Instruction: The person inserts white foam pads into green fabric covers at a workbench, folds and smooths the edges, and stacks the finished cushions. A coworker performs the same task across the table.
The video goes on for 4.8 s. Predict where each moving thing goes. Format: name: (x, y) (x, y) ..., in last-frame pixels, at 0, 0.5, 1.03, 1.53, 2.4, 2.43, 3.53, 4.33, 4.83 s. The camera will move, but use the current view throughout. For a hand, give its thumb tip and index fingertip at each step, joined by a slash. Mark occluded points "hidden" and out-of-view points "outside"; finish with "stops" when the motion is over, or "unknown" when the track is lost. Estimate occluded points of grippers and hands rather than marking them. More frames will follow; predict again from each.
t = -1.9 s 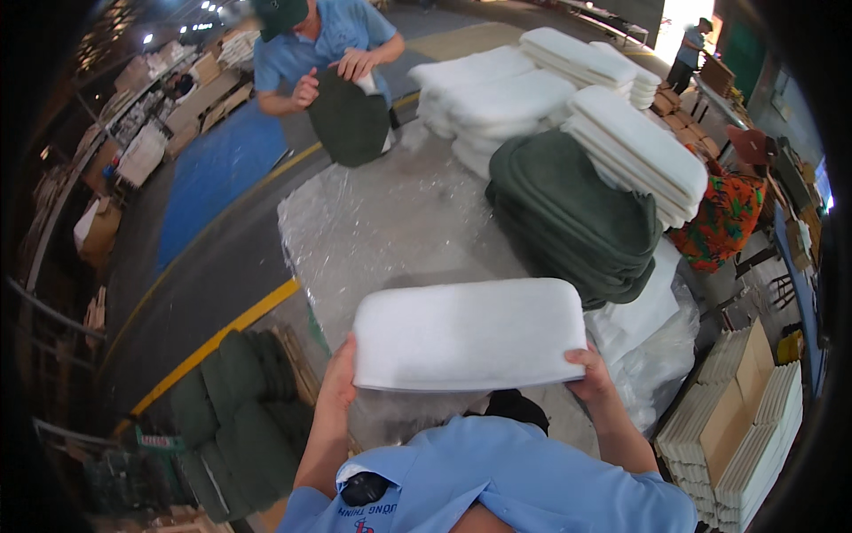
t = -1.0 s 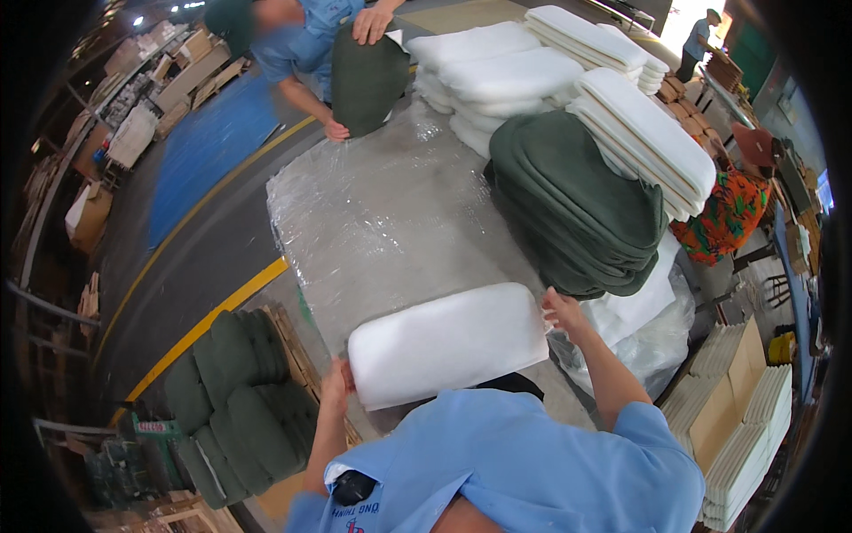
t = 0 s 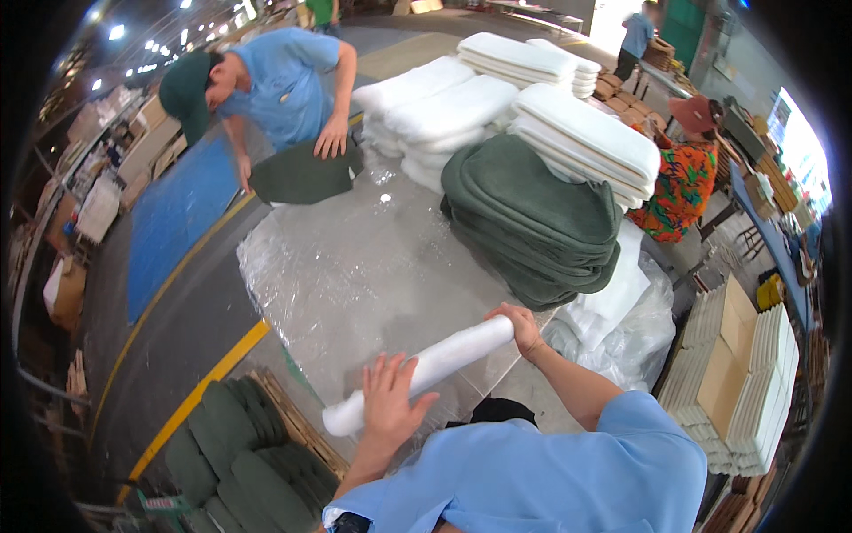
white foam pad: (426, 369) (437, 369) (436, 369) (431, 387) stops
green fabric cover: (530, 193) (540, 192) (527, 187) (380, 308) (382, 324) (387, 326) (422, 320) (417, 302) (417, 344)
left hand: (428, 394)/(408, 362) (429, 395)/(416, 371) (426, 401)/(418, 373) (371, 336)/(351, 312) (368, 365)/(364, 357) (373, 367)/(370, 358) (400, 298)/(412, 282) (346, 353)/(371, 318) (353, 388)/(363, 374)
right hand: (501, 304)/(487, 318) (513, 218)/(515, 209) (497, 209)/(492, 206) (440, 265)/(430, 254) (436, 300)/(430, 291) (437, 300)/(430, 291) (451, 270)/(443, 264) (484, 235)/(487, 232) (354, 354)/(353, 363)

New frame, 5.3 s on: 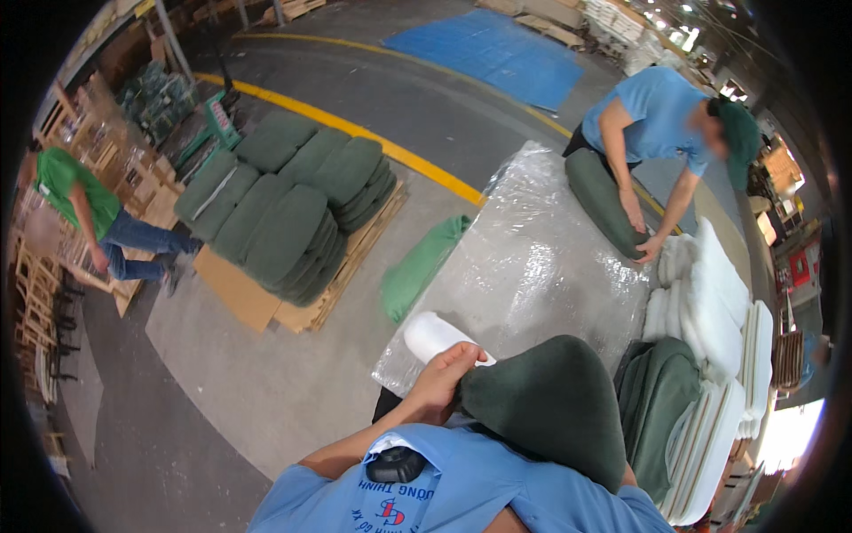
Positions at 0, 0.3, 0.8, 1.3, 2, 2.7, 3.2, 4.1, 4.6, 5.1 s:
green fabric cover: (549, 404) (535, 391) (473, 351) (479, 338) (488, 337) (451, 361) (414, 375) (454, 411) (432, 406) (435, 400)
left hand: (473, 355)/(485, 357) (456, 373)/(470, 365) (399, 313)/(408, 319) (426, 313)/(421, 298) (443, 346)/(462, 331) (387, 340)/(390, 327) (367, 305)/(380, 302) (422, 415)/(441, 402) (457, 435)/(463, 429) (461, 423)/(467, 428)
right hand: (477, 361)/(465, 360) (467, 356)/(457, 355) (441, 313)/(433, 315) (464, 297)/(461, 292) (587, 425)/(583, 417) (541, 438)/(552, 424) (478, 474)/(485, 457) (472, 446)/(467, 434) (441, 419)/(436, 394) (462, 447)/(460, 438)

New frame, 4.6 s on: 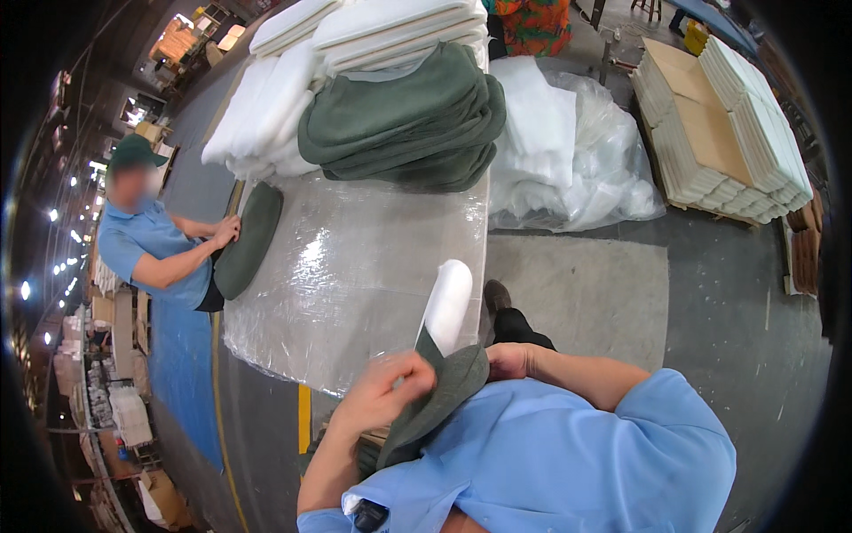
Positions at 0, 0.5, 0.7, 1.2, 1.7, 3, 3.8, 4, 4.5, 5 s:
white foam pad: (445, 309) (445, 309) (445, 309) (445, 309) (445, 309) (445, 309) (447, 292) (445, 274) hidden hidden
green fabric cover: (437, 400) (429, 400) (439, 419) (413, 429) (409, 427) (408, 404) (398, 369) (403, 343) (422, 329) (446, 308)
left hand: (432, 393)/(428, 385) (441, 365)/(445, 357) (435, 377)/(434, 376) (453, 382)/(449, 394) (458, 375)/(447, 388) (463, 360)/(448, 360) (453, 314)/(445, 304) (448, 292)/(440, 290) (446, 270)/(452, 280) (480, 243)/(475, 259)
right hand: (463, 364)/(444, 376) (472, 344)/(464, 350) (460, 358)/(457, 364) (470, 374)/(457, 377) (462, 386)/(465, 372) (460, 373)/(456, 370) (460, 321)/(464, 312) (457, 290)/(461, 289) (451, 274)/(452, 287) (481, 255)/(478, 269)

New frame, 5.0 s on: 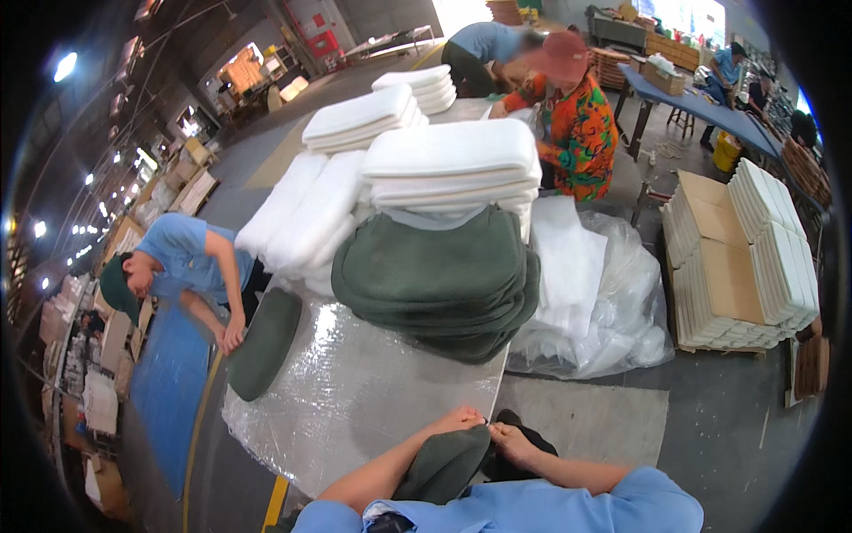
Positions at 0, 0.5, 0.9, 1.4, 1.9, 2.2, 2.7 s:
green fabric cover: (443, 466) (451, 467) (448, 468) (436, 475) (436, 477) (443, 481) (448, 494)
left hand: (487, 417)/(479, 427) (497, 426)/(489, 425) (501, 424)/(486, 428) (481, 425)/(477, 429) (493, 433)/(483, 436) stops
right hand: (485, 426)/(480, 436) (493, 419)/(476, 425) stops

